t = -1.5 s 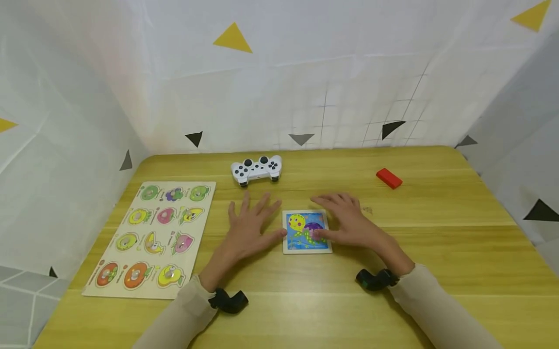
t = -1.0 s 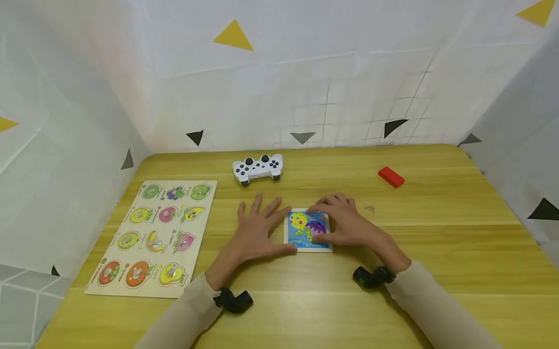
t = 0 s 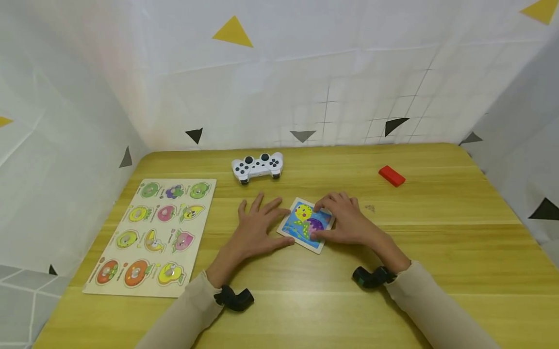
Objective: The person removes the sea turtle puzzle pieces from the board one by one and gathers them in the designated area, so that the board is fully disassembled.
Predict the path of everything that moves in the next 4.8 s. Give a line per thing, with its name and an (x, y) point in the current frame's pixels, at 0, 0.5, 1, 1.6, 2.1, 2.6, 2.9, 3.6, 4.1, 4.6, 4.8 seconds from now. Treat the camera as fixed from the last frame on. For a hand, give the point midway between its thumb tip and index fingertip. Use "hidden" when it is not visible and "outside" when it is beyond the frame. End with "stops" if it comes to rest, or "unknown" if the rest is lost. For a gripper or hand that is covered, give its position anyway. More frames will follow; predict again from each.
blue and yellow corner puzzle piece: (301, 209) (303, 210) (303, 210) (301, 210) (301, 209) (301, 209) (301, 208) (298, 206) (301, 193) (307, 186) (309, 187)
right hand: (318, 224) (309, 212) (309, 211) (311, 209) (310, 208) (308, 208) (307, 207) (304, 203) (307, 189) (312, 183) (313, 187)

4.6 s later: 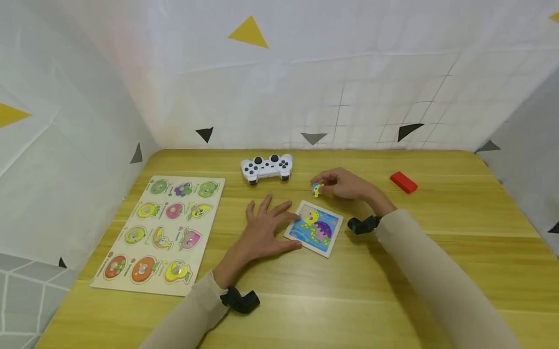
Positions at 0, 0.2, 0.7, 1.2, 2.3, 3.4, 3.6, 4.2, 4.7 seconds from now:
blue and yellow corner puzzle piece: (316, 189) (319, 190) (318, 184) (316, 173) (312, 166) stops
blue and purple corner puzzle piece: (330, 222) (330, 222) (330, 222) (330, 222) (330, 222) (330, 221) (329, 218) (325, 210) (325, 210)
right hand: (322, 186) (322, 190) (322, 184) (320, 171) (318, 164) (327, 171) (327, 182) (319, 211) (316, 212)

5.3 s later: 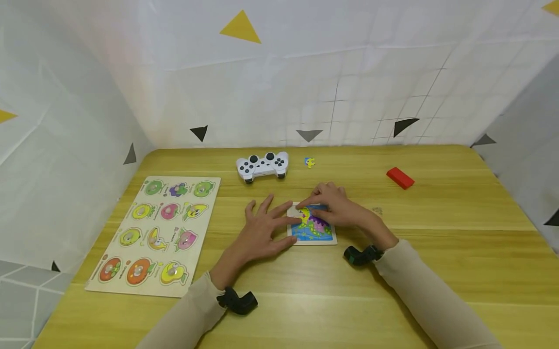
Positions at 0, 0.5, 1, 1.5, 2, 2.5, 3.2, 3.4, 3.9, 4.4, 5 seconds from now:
yellow and blue edge puzzle piece: (309, 210) (309, 211) (309, 211) (309, 210) (308, 210) (309, 210) (310, 209) (313, 205) (323, 193) (327, 181) (329, 171)
right hand: (311, 211) (311, 212) (312, 212) (312, 212) (312, 211) (312, 213) (314, 211) (316, 208) (329, 194) (334, 181) (334, 172)

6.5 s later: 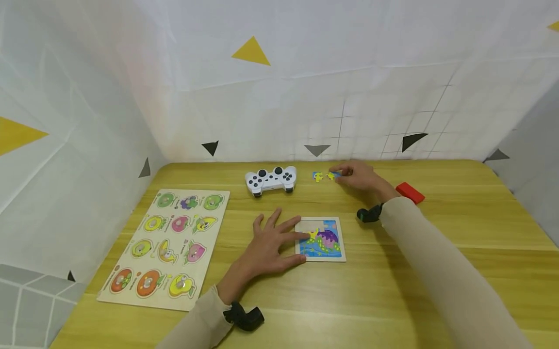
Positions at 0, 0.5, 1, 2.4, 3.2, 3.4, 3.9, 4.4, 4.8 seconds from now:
right hand: (339, 175) (339, 174) (339, 174) (345, 184) (335, 220) (335, 227) (335, 232) stops

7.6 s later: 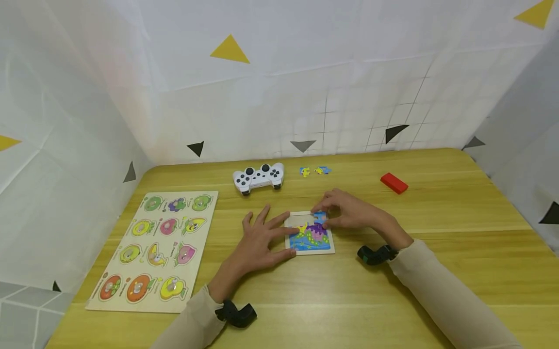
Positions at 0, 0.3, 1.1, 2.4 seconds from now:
blue and purple corner puzzle piece: (320, 218) (321, 217) (335, 199) (341, 174)
right hand: (323, 221) (324, 220) (339, 199) (347, 175)

